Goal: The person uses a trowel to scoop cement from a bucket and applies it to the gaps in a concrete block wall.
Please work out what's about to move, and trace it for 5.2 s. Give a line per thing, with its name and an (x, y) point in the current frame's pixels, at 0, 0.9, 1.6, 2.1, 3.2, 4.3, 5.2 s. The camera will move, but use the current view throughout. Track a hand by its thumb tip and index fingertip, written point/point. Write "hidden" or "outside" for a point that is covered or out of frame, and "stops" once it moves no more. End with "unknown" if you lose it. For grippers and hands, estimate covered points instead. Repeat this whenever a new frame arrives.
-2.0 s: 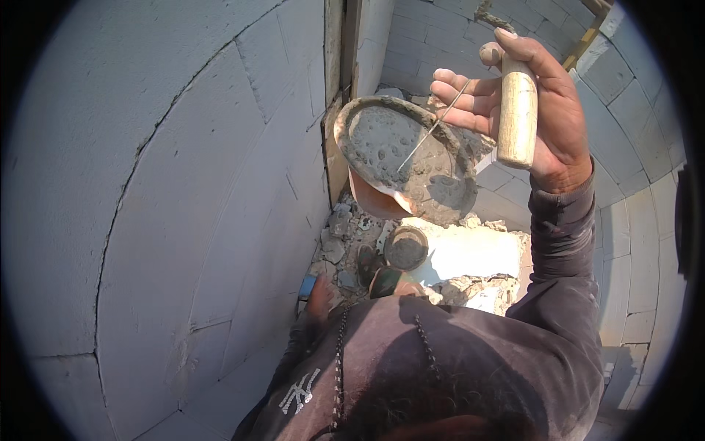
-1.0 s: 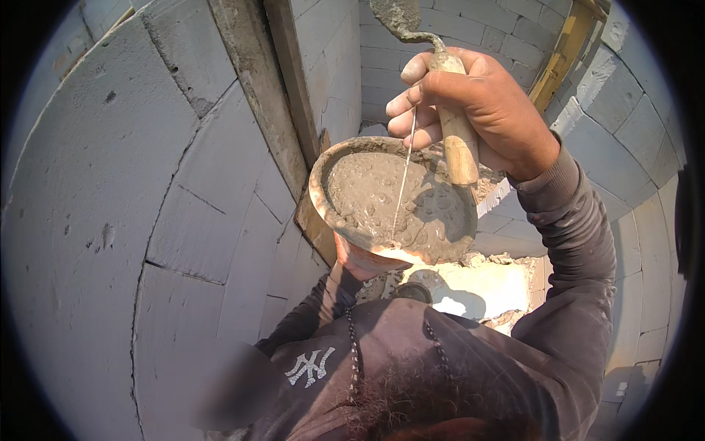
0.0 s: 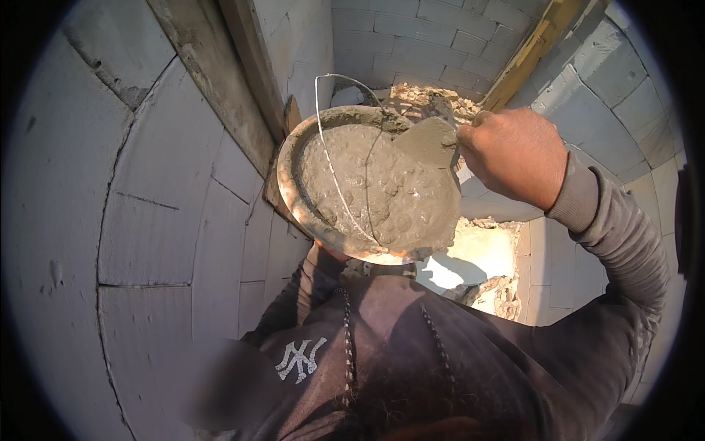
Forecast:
orange bucket with wire handle: (369, 185) (332, 165) (319, 181) (311, 180) (326, 174) (317, 188) (324, 180)
trowel with wooden handle: (441, 141) (407, 84) hidden (351, 60) (413, 37) (360, 133) (388, 118)
left hand: (321, 187)/(361, 173) (272, 187)/(323, 173) (262, 198)/(314, 176) (258, 202)/(310, 175) (270, 196)/(321, 179) (257, 197)/(303, 173) (269, 201)/(309, 180)
right hand: (476, 152)/(484, 145) (438, 53)/(452, 74) unknown

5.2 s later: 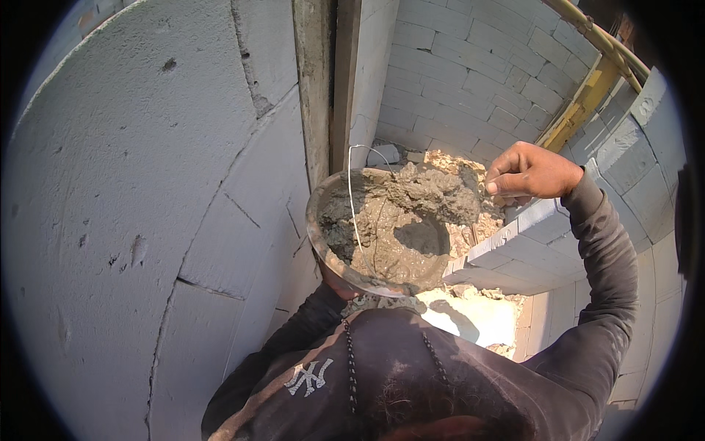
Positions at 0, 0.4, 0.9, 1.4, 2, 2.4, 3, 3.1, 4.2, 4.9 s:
trowel with wooden handle: (463, 198) outside outside (416, 203) (422, 251) (501, 142) outside outside (441, 252) (511, 176)
left hand: (323, 240)/(365, 230) (325, 238)/(364, 228) (325, 240)/(359, 229) (331, 232)/(371, 225) (332, 240)/(378, 234) (329, 237)/(368, 227) (333, 249)/(364, 234) unknown
right hand: (492, 189)/(497, 198) outside outside (437, 220)/(442, 212) (439, 249)/(441, 246) (526, 133)/(533, 144) outside outside (443, 269)/(450, 268) (538, 168)/(543, 181)

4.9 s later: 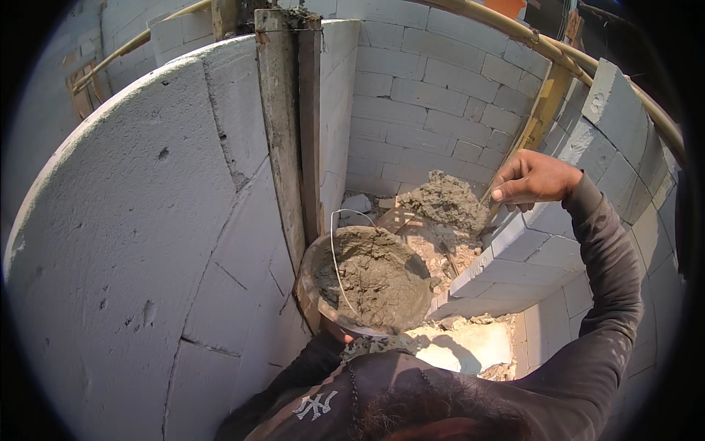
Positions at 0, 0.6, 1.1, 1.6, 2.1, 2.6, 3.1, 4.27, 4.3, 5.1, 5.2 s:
orange bucket with wire handle: hidden hidden (349, 289) (376, 293) (369, 286) (352, 281) (348, 286) (377, 286) (376, 284) (349, 280) (348, 282)
trowel with wooden handle: (471, 209) outside (394, 201) (389, 284) (400, 276) (452, 66) outside (404, 296) (404, 294) outside outside
right hand: (495, 196)/(503, 206) outside (423, 210)/(429, 200) (399, 293)/(406, 287) (418, 273)/(422, 273) (469, 52)/(485, 62) outside (416, 298)/(419, 296) (417, 296)/(420, 294) outside outside

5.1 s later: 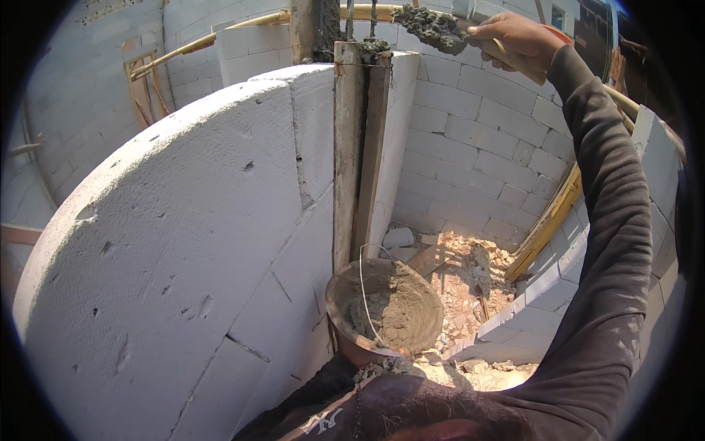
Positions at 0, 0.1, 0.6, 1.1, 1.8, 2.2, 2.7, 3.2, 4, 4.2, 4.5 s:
orange bucket with wire handle: (384, 309) (383, 310) (380, 310) (405, 319) (404, 318) (383, 308) (383, 308) (391, 307) (422, 325) (408, 318) (397, 299)
trowel with wooden handle: (460, 35) (417, 18) (450, 79) (418, 306) (430, 320) (486, 208) (373, 16) (455, 266) (442, 337) (447, 320) (463, 289)
left hand: (391, 349)/(372, 309) (388, 352)/(371, 311) (377, 344)/(369, 309) (352, 312)/(386, 307) (350, 314)/(383, 306) (335, 311)/(373, 300) (346, 311)/(379, 298) (332, 307)/(369, 294) (366, 313)/(396, 306) (354, 313)/(388, 306) (342, 308)/(385, 300)
right hand: (470, 31)/(477, 47) (431, 22)/(433, 36) (462, 101)/(461, 105) (437, 321)/(443, 316) (449, 319)/(451, 328) (505, 191)/(512, 205) (381, 28)/(384, 29) (484, 281)/(482, 263) (455, 342)/(452, 338) (468, 326)/(462, 322) (483, 290)/(476, 288)

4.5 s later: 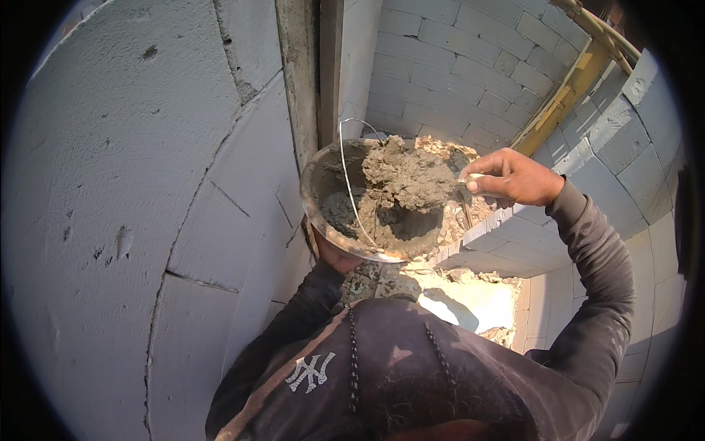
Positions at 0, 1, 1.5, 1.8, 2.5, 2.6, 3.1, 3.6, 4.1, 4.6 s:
orange bucket with wire handle: (372, 201) (366, 206) (367, 210) (371, 215) (367, 219) (368, 219) (361, 224) (381, 231) (399, 251) (360, 228)
trowel with wooden handle: (445, 185) outside outside outside outside outside (486, 81) (457, 219) (453, 226) (406, 249)
left hand: (313, 216)/(359, 203) (311, 214)/(359, 198) (315, 221)/(364, 209) (318, 223)/(368, 213) (310, 234)/(349, 215) (310, 233)/(353, 216) (322, 226)/(354, 217) (350, 243)/(372, 244) (368, 256)/(391, 261) (342, 254)/(345, 250)
right hand: (469, 188)/(460, 185) outside outside outside outside outside (477, 99)/(477, 81) (447, 231)/(442, 225) (437, 250)/(437, 244) (410, 270)/(419, 258)

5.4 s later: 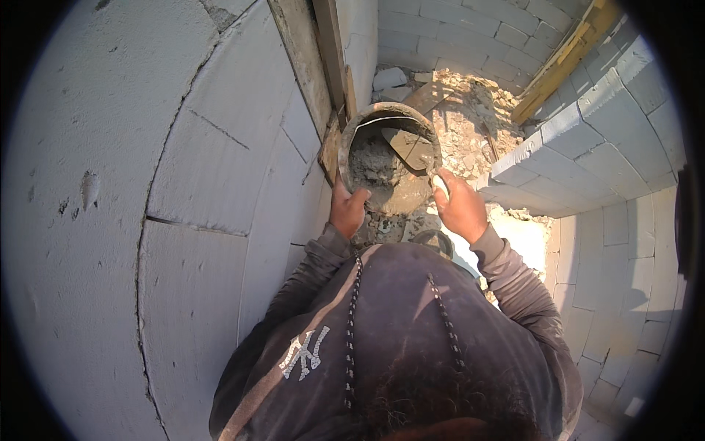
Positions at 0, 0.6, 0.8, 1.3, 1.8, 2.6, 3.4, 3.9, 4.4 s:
orange bucket with wire handle: (389, 158) (386, 165) (385, 162) (377, 159) (384, 167) (402, 165) (402, 163) (391, 169) (388, 171)
trowel with wooden handle: (421, 161) (390, 183) (388, 182) (428, 137) hidden (454, 171) (449, 165) hidden hidden
left hand: (366, 191)/(356, 162) (371, 194)/(357, 162) (368, 192)/(353, 159) (356, 186)/(348, 165) (366, 189)/(358, 176) (383, 197)/(371, 166) (382, 193)/(375, 171) (375, 193)/(370, 183) (369, 196)/(363, 178)
right hand: (439, 189)/(441, 169) (395, 193)/(390, 190) (403, 191)/(395, 190) (470, 146)/(453, 143) unknown

